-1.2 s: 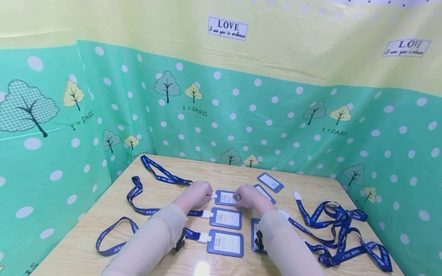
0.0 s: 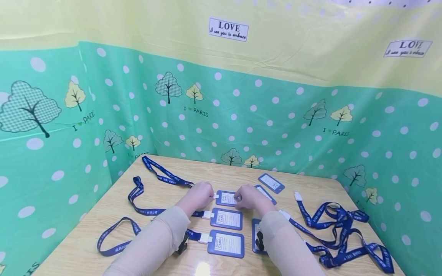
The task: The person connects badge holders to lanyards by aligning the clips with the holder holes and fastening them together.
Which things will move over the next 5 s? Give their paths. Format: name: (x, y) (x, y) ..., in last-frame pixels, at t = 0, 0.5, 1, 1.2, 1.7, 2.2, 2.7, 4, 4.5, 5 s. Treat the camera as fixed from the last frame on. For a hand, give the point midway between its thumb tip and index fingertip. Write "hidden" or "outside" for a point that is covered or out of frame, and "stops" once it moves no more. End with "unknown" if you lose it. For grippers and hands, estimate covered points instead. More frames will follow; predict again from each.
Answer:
left hand: (209, 200) (210, 200) (210, 200) (210, 200) (210, 197) (220, 184) (225, 173) (247, 187) (253, 192) (258, 199)
right hand: (232, 205) (232, 205) (232, 205) (232, 205) (233, 200) (240, 182) (253, 173) (276, 186) (282, 193) (287, 200)

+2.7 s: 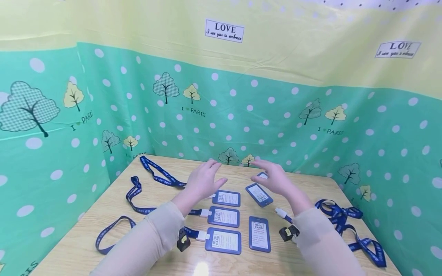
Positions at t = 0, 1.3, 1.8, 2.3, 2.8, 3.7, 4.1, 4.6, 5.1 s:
blue lanyard with white clip: (353, 248) (353, 248) (353, 248) (353, 248) (353, 248) (353, 248) (353, 248) (353, 248) (331, 258)
left hand: (222, 172) (244, 184) (249, 190) (254, 196) (257, 204) (261, 217) (261, 222) (261, 226) (261, 229)
right hand: (249, 171) (272, 184) (278, 190) (283, 197) (286, 206) (292, 227) (292, 232) (293, 237) (292, 241)

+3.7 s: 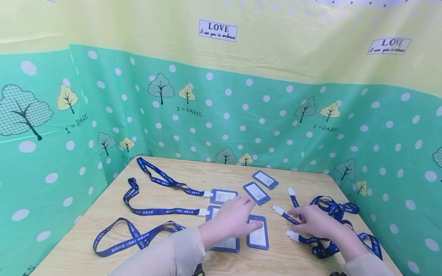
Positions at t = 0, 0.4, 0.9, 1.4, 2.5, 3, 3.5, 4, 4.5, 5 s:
blue lanyard with white clip: (329, 250) (329, 250) (329, 250) (328, 254) (322, 253) (317, 253) (320, 253) stops
left hand: (258, 215) (258, 220) (258, 224) (258, 227) (255, 227) (251, 227) (252, 222) (255, 223) (254, 235) (252, 238)
right hand: (289, 224) (289, 229) (290, 234) (290, 238) (284, 239) stops

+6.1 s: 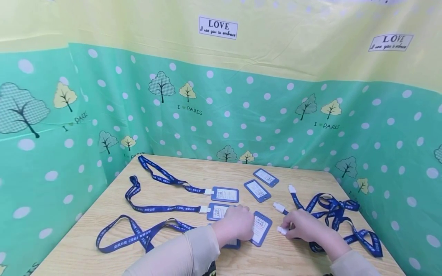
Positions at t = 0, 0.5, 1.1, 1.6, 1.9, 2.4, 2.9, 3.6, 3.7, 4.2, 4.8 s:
blue lanyard with white clip: (320, 248) (320, 248) (319, 249) (320, 248) (320, 248) (320, 248) (319, 248) (319, 248) (319, 247) (319, 246) (349, 238)
left hand: (247, 231) (255, 232) (257, 238) (253, 238) (252, 238) (253, 239) (254, 241) stops

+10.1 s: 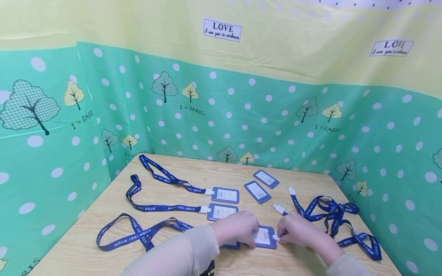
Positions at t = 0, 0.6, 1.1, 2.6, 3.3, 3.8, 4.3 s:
blue lanyard with white clip: (345, 242) (345, 242) (344, 243) (324, 246) stops
left hand: (256, 243) (256, 244) (256, 244) (263, 219) (265, 197) (265, 191) (263, 187)
right hand: (277, 243) (277, 244) (276, 246) (276, 213) (280, 189) (283, 182) (283, 183)

